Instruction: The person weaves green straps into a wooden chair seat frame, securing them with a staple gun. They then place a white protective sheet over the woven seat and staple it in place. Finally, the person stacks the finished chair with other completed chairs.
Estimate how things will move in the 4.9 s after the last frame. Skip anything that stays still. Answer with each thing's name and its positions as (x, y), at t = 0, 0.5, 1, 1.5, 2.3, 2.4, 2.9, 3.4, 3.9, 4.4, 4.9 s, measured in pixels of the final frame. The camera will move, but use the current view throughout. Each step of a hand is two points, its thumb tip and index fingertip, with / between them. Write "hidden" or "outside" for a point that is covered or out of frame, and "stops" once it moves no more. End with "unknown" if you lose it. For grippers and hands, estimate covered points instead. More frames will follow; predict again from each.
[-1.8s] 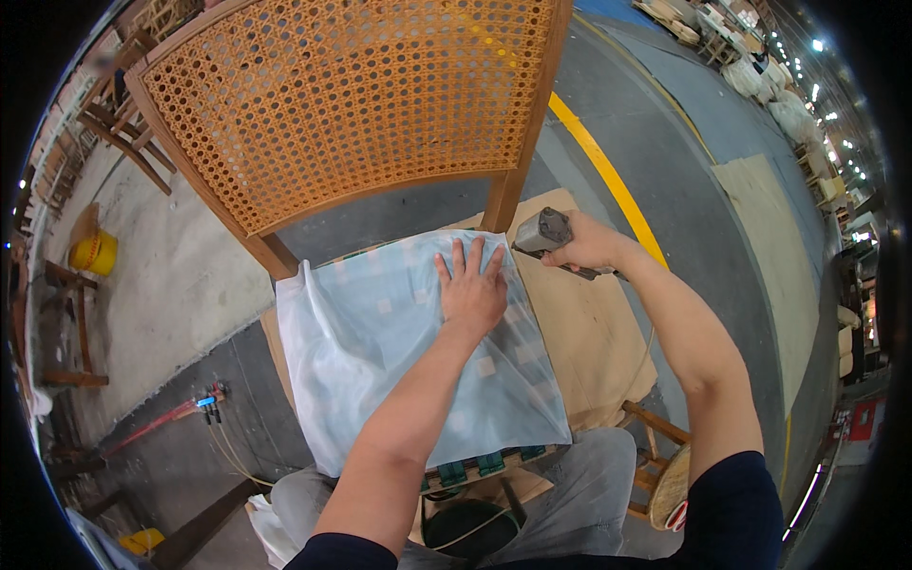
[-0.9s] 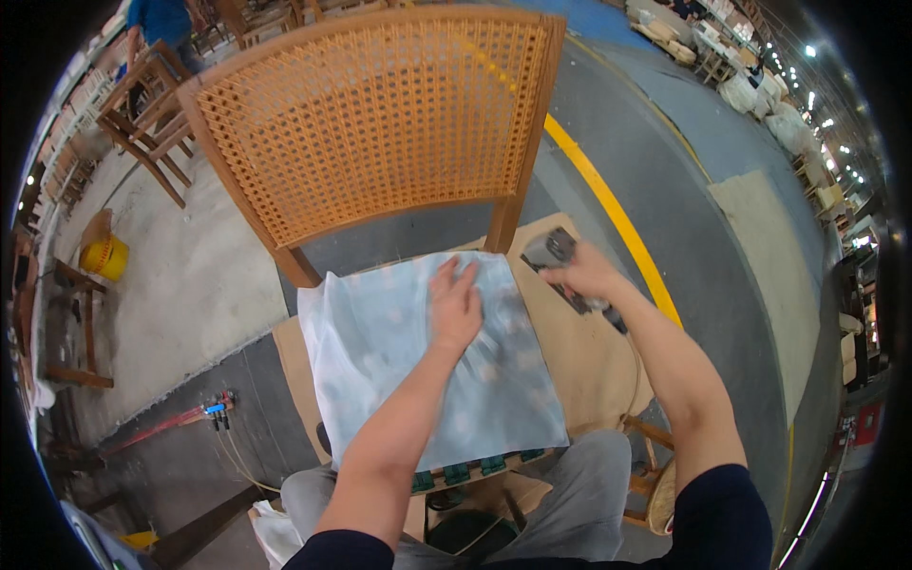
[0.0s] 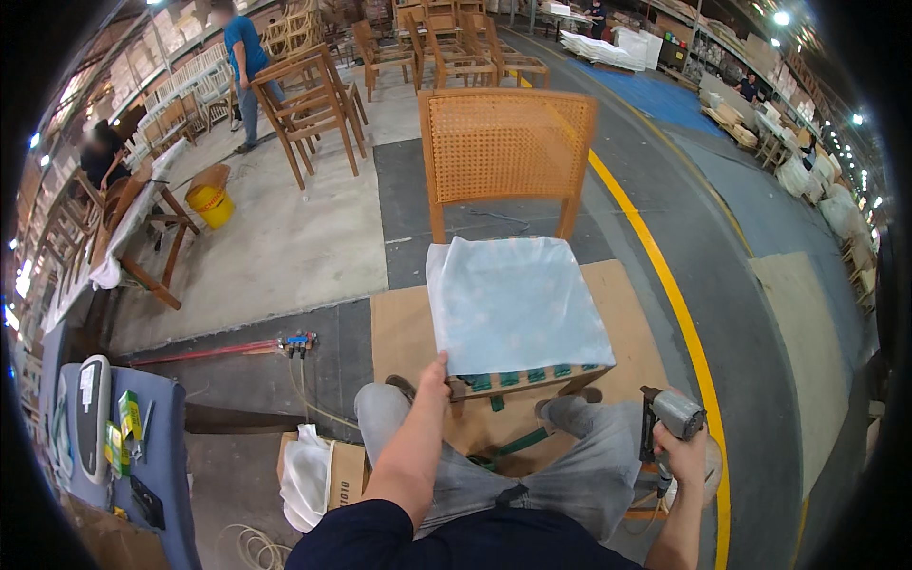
white fabric sheet: (516, 306) (524, 299) (544, 293) (536, 297) (529, 296) (529, 297) (522, 296) (520, 298) (510, 299) stops
gray pneumatic staple gun: (673, 422) (680, 405) (673, 364) (646, 337) (631, 337) (623, 339) (607, 345) (587, 354) (554, 371) (541, 374) (526, 382)
left hand: (447, 341)/(452, 346) (468, 350)/(464, 358) (479, 370)/(478, 375) (478, 396)/(473, 396) stops
right hand: (655, 429)/(668, 399) (663, 418)/(676, 394) (663, 368)/(663, 372) (629, 337)/(635, 345) (616, 342)/(621, 349) (607, 345)/(611, 351) (594, 348)/(599, 358) (574, 361)/(580, 369) (542, 374)/(549, 382) (531, 378)/(536, 385) (514, 383)/(521, 387)

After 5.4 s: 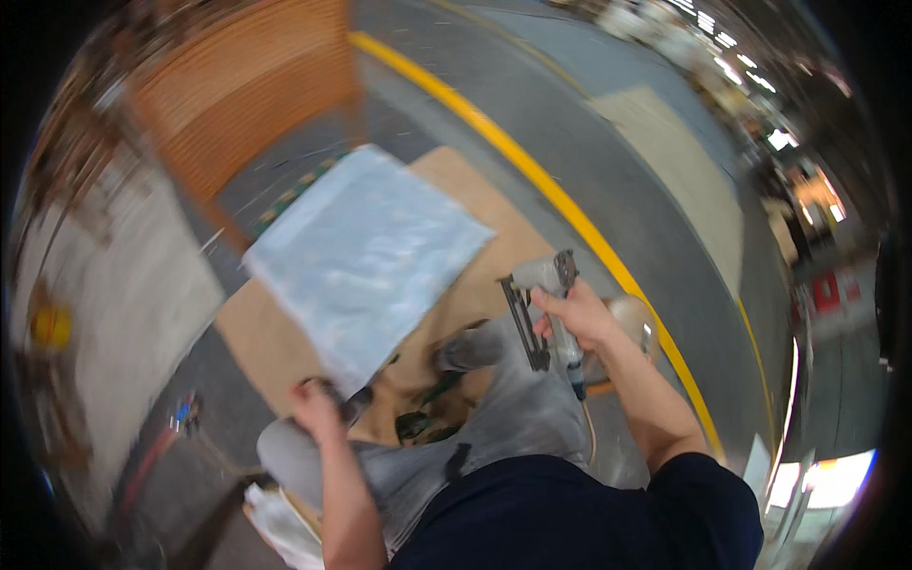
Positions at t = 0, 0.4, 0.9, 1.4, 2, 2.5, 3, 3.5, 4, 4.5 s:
wooden chair with cane back: (264, 121) (268, 112) (278, 109) (268, 114) (202, 216) stops
white fabric sheet: (363, 261) (396, 247) (389, 246) (384, 256) (392, 276) (387, 265) (388, 288) (391, 281) (393, 254) (388, 266)
gray pneumatic staple gun: (546, 299) (643, 331) stops
left hand: (310, 380)/(302, 375) (317, 337)/(310, 337) (311, 306)/(317, 311) (335, 319)/(336, 318) (359, 359)/(363, 372) (314, 335)/(314, 351) (307, 345)/(312, 365) (293, 342)/(296, 350) (277, 333)/(285, 319) (286, 345)/(286, 327)
right hand: (533, 289)/(534, 289) (645, 310)/(637, 317) (635, 334)/(640, 327) (439, 300)/(444, 306) (472, 294)/(472, 295) (469, 341)/(470, 340) (468, 354)/(473, 353) (474, 339)/(473, 339) (482, 302)/(477, 309) (468, 337)/(475, 333)

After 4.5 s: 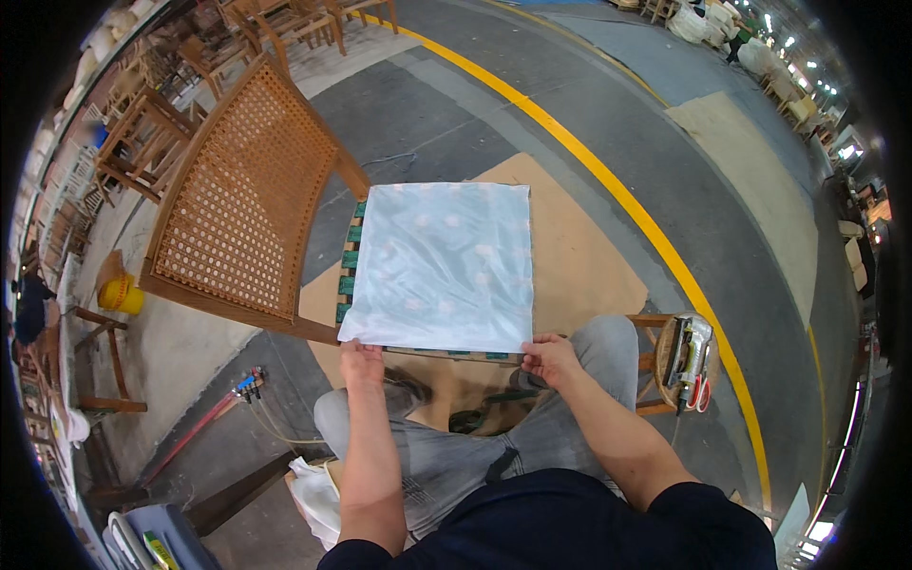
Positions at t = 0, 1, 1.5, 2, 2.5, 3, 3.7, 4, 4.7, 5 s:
gray pneumatic staple gun: (690, 353) (690, 353) (690, 353) (690, 353) (690, 353) (690, 353) (690, 353) (690, 353) (688, 353) (689, 319)
left hand: (351, 333)/(353, 317) (380, 332)/(394, 332) (388, 336)/(395, 339) (511, 352)/(515, 366) (517, 353)/(516, 360) (519, 351)/(518, 361) (517, 357)/(515, 368) (519, 351)/(519, 365) (512, 351)/(507, 350) (515, 350)/(511, 350)
right hand: (522, 341)/(530, 338) (522, 355)/(528, 359) (519, 356)/(529, 362) (520, 355)/(528, 362) (523, 352)/(527, 360) (522, 356)/(527, 360) (523, 357)/(526, 360) (521, 356)/(525, 359) (688, 354)/(692, 353) (684, 329)/(692, 308)

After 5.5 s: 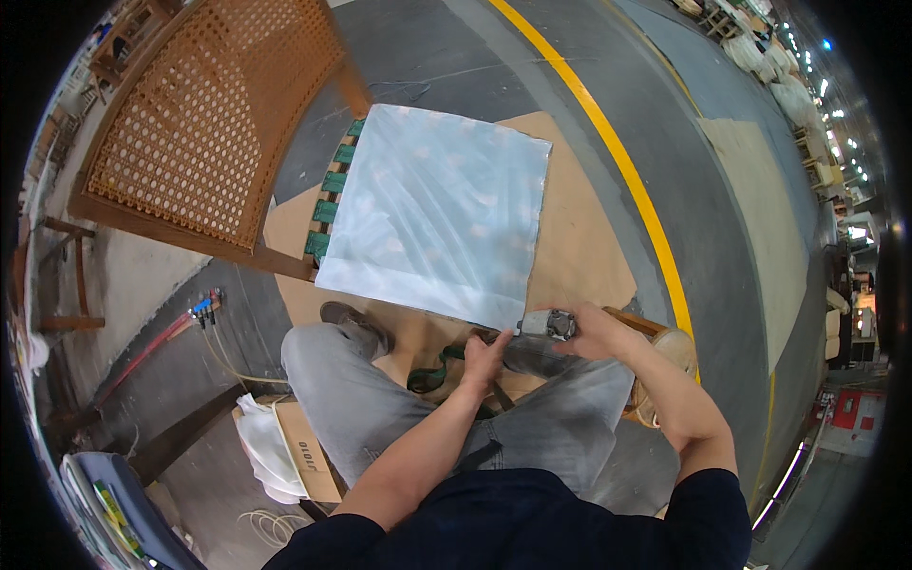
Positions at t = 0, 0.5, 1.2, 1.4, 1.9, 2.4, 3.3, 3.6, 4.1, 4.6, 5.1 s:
white fabric sheet: (439, 215) (438, 215) (428, 232) (428, 238) (421, 239) (409, 239) (408, 241) (400, 234) (395, 237) (391, 231) (393, 239)
gray pneumatic staple gun: (556, 326) (546, 333) (577, 295) (584, 276) (534, 302) (479, 321) (513, 207) (449, 279) (421, 300) (429, 287) (470, 125)
left hand: (513, 328)/(502, 333) (512, 331)/(496, 336) (484, 350)/(476, 347) (440, 338)/(432, 342) (425, 316)/(426, 335) (427, 318)/(431, 332) (379, 284)/(380, 305) (376, 292)/(374, 311) (374, 296)/(373, 307) (355, 281)/(358, 295) (341, 276)/(342, 287)
right hand: (557, 348)/(537, 312) (554, 348)/(531, 314) (571, 323)/(562, 278) (577, 304)/(570, 254) (542, 320)/(503, 284) (495, 318)/(445, 331) (531, 220)/(469, 197) (466, 269)/(405, 276) (430, 294)/(387, 307) (446, 279)/(389, 289) (486, 149)/(438, 113)

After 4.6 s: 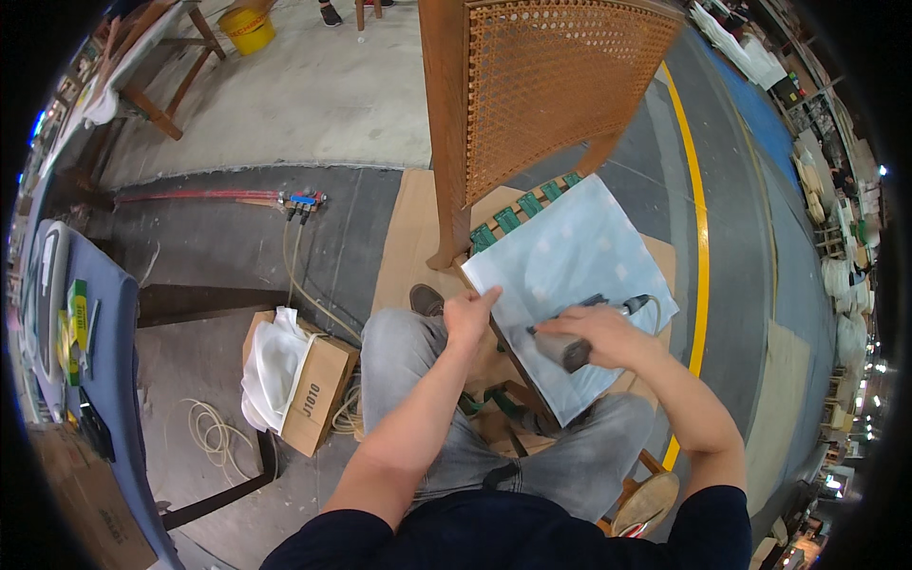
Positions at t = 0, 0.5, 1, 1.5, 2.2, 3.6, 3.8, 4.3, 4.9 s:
wooden chair with cane back: (542, 121) (542, 121) (542, 121) (542, 121) (542, 121) (542, 121) (542, 121) (542, 121) (577, 99)
white fabric sheet: (573, 282) (575, 291) (573, 281) (573, 284) (569, 287) (620, 319) stops
gray pneumatic staple gun: (567, 343) (685, 254) (529, 298) (518, 301) (497, 258) (731, 517) (665, 508) (653, 509) (656, 512)
left hand: (495, 292)/(488, 305) (487, 280)/(478, 288) (482, 278)/(477, 287) (481, 280)/(475, 289) (476, 274)/(466, 281) (459, 249)/(451, 249) (461, 264)/(439, 239) (399, 236)/(388, 207) outside
right hand: (587, 347)/(543, 326) (681, 278)/(673, 231) (546, 304)/(508, 287) (539, 306)/(502, 293) (511, 279)/(481, 252) (747, 489)/(735, 487) (682, 497)/(674, 494) (659, 496)/(656, 504) (662, 354)/(640, 346)

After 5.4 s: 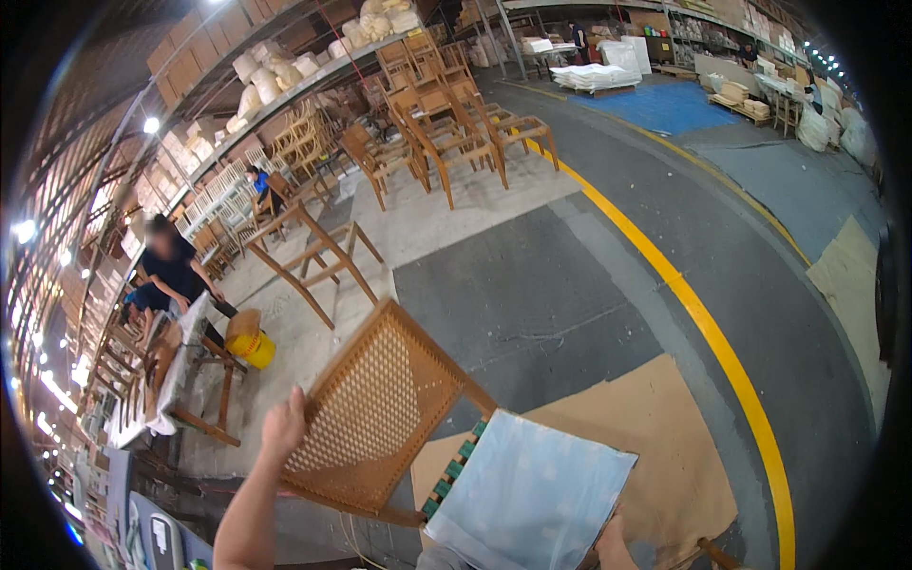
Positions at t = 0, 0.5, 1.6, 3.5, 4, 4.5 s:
wooden chair with cane back: (392, 425) (351, 447) (509, 168) (286, 146) (295, 125) (298, 129)
white fabric sheet: (530, 496) (624, 386) (604, 105) (346, 71) (300, 96) (304, 104)
left hand: (298, 386)/(299, 408) (175, 475)/(215, 487) (384, 168)/(395, 187) (283, 156)/(286, 155) (299, 148)/(307, 149) (303, 147)/(312, 149)
right hand: (626, 495)/(598, 489) (771, 296)/(715, 321) (710, 67)/(716, 107) unknown

